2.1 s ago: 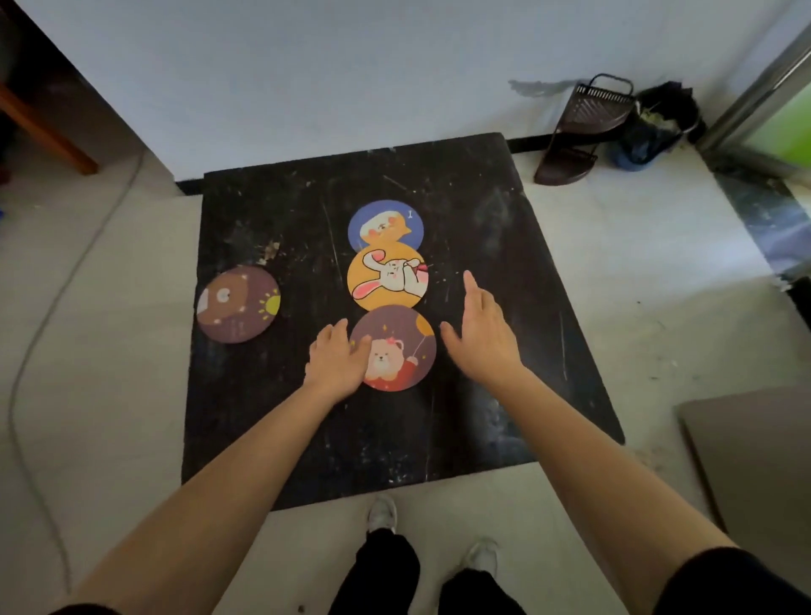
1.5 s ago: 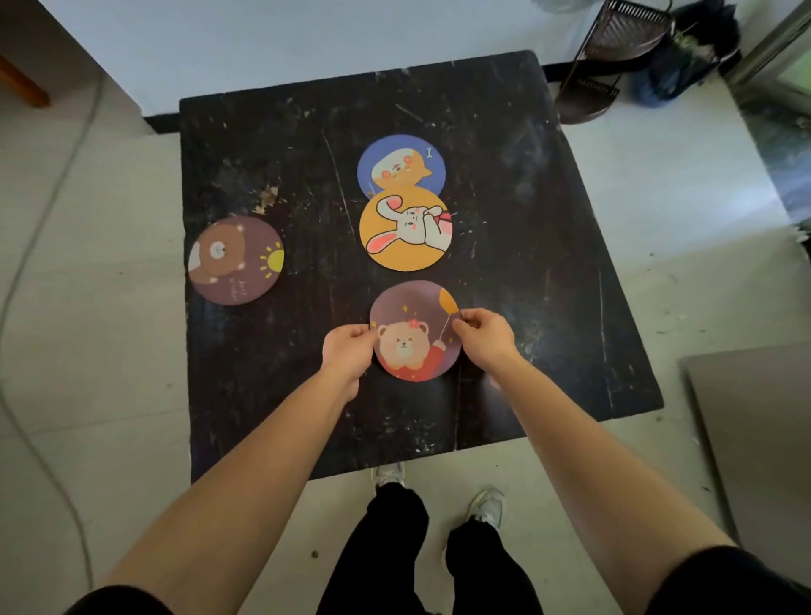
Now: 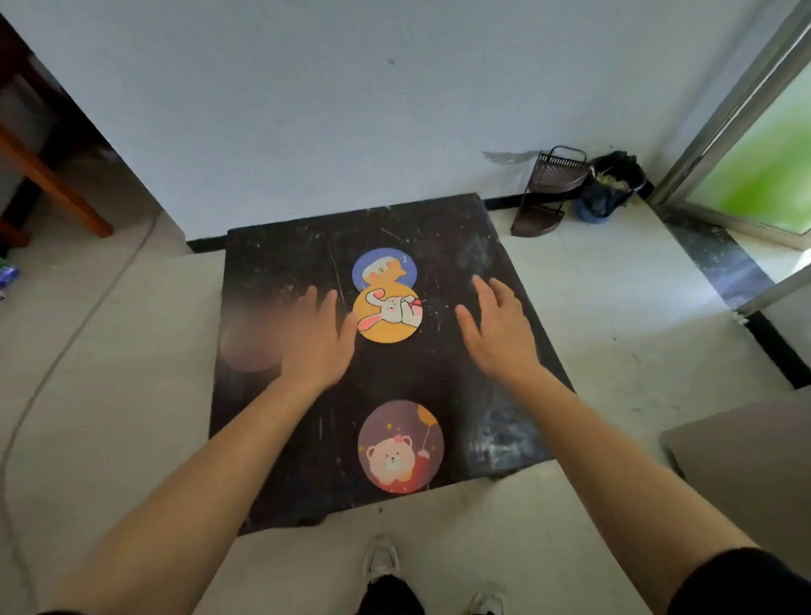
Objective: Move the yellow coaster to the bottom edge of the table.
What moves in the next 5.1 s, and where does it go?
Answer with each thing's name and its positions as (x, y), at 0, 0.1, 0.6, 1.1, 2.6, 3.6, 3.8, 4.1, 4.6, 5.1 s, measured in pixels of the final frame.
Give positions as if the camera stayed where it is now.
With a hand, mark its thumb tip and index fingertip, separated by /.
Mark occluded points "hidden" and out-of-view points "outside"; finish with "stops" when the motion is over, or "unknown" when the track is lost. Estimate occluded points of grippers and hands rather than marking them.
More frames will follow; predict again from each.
yellow coaster with rabbit: (388, 312) (388, 312) (388, 312) (388, 312) (388, 312) (411, 279) (445, 276) (487, 290) (488, 300) (489, 300)
left hand: (349, 311)/(327, 291) (348, 245)/(322, 215) (455, 94)/(416, 16) (693, 110)/(650, 56) (390, 259)/(369, 286) (424, 296)/(418, 300) (457, 296)/(455, 296) (500, 311)/(496, 313) (514, 319)/(504, 332) (515, 316)/(507, 332)
right hand: (462, 305)/(480, 276) (475, 245)/(498, 203) (590, 121)/(666, 19) (788, 114)/outside (394, 200)/(370, 186) (405, 246)/(397, 256) (440, 245)/(428, 251) (479, 259)/(465, 266) (489, 265)/(464, 271) (492, 265)/(464, 270)

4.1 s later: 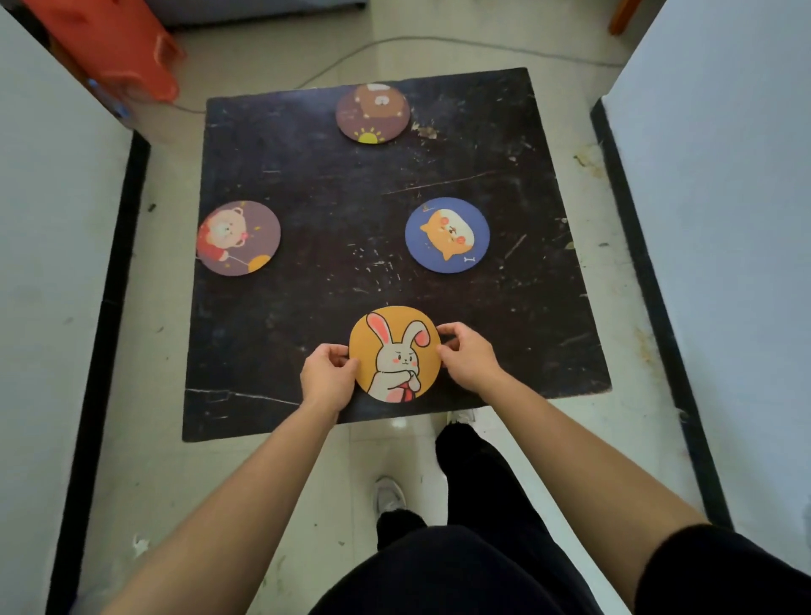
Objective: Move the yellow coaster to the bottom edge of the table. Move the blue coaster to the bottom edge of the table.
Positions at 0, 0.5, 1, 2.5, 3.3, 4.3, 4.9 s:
blue coaster with dog: (447, 235) (447, 235) (447, 235) (447, 235) (447, 235) (452, 228) (520, 205)
left hand: (353, 359)/(349, 351) (357, 388)/(348, 375) (361, 390)/(349, 379) (722, 152)/(642, 110) (514, 94)/(456, 98) (472, 245)/(473, 244) (527, 233)/(533, 225)
right hand: (436, 344)/(436, 329) (441, 368)/(443, 338) (440, 372)/(443, 335) (785, 112)/outside (550, 16)/outside (434, 192)/(435, 201) (515, 162)/(524, 167)

